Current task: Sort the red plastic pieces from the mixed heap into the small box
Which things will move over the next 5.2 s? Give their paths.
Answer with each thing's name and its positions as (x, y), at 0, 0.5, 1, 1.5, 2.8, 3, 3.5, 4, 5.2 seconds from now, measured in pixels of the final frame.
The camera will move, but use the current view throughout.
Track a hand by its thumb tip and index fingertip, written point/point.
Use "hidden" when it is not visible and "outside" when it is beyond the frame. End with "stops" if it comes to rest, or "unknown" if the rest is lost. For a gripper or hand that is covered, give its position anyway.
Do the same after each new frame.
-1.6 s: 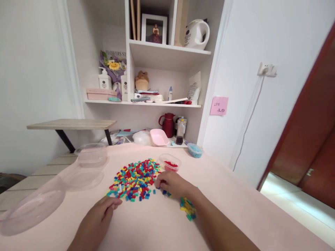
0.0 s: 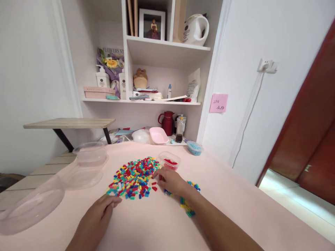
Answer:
small red plastic piece: (154, 188) (154, 188) (154, 188) (154, 188) (171, 156) hidden hidden hidden hidden
small red plastic piece: (154, 183) (155, 183) (168, 158) hidden hidden hidden hidden hidden hidden
right hand: (161, 182)/(153, 179) (158, 185)/(155, 184) (172, 160)/(170, 160) (166, 165)/(162, 166) (173, 157)/(171, 156) (175, 156)/(173, 150) (148, 198)/(142, 194) (160, 183)/(153, 183) (154, 196)/(150, 190)

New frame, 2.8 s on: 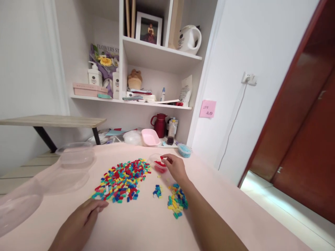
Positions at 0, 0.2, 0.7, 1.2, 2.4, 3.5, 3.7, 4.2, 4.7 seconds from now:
small red plastic piece: hidden hidden hidden hidden hidden (139, 193) (139, 193) (144, 179) (155, 163)
right hand: (163, 160)/(162, 158) (166, 158)/(164, 153) (137, 201)/(130, 197) (149, 186)/(142, 185) (142, 199)/(139, 193) (157, 187)/(156, 187) (144, 194)/(143, 192) (150, 178)/(148, 179) (158, 164)/(154, 166)

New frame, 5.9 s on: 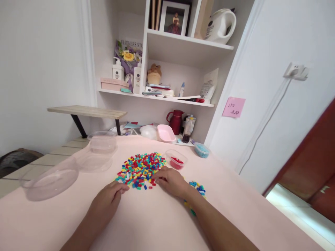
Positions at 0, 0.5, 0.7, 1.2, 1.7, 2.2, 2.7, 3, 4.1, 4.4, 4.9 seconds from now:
small red plastic piece: hidden hidden hidden hidden hidden (154, 185) (154, 185) (154, 185) (153, 185) (154, 184) (178, 155)
right hand: (161, 180)/(153, 181) (161, 184)/(157, 183) (162, 182)/(157, 184) (182, 156)/(178, 152) (158, 185)/(152, 182) (159, 185)/(155, 185) (164, 177)/(166, 177) (182, 154)/(181, 155) (158, 186)/(151, 188) (160, 187)/(154, 188) (179, 156)/(176, 154)

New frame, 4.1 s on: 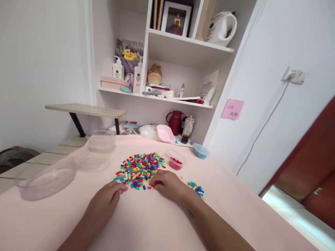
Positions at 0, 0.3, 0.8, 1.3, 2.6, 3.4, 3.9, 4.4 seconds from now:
small red plastic piece: (152, 185) (153, 184) (177, 156) hidden hidden hidden hidden hidden
right hand: (157, 187)/(150, 188) (159, 188)/(153, 188) (178, 156)/(175, 154) (169, 165)/(164, 164) (184, 155)/(183, 149) (144, 207)/(135, 193) (160, 176)/(154, 175) (164, 184)/(158, 183)

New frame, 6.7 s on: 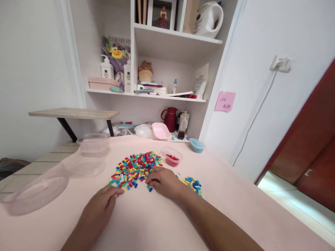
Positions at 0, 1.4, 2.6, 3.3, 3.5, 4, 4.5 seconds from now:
right hand: (152, 183)/(147, 185) (145, 194)/(143, 186) (161, 171)/(153, 169) (163, 177)/(153, 172) (162, 177)/(154, 176) (161, 173)/(153, 174) (162, 174)/(154, 174)

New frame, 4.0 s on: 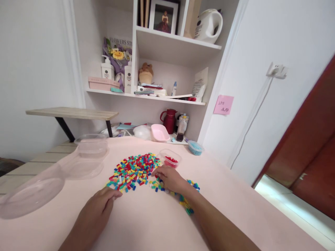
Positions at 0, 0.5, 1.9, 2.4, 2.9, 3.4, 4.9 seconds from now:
small red plastic piece: hidden hidden hidden (156, 174) (159, 167) hidden hidden
small red plastic piece: hidden hidden hidden (152, 176) (152, 176) (152, 176) (168, 157)
right hand: (159, 175)/(152, 176) (161, 176)/(152, 176) (158, 176)/(154, 175) (159, 178)/(156, 174) (164, 168)/(161, 168) (178, 154)/(177, 150) (171, 158)/(170, 159)

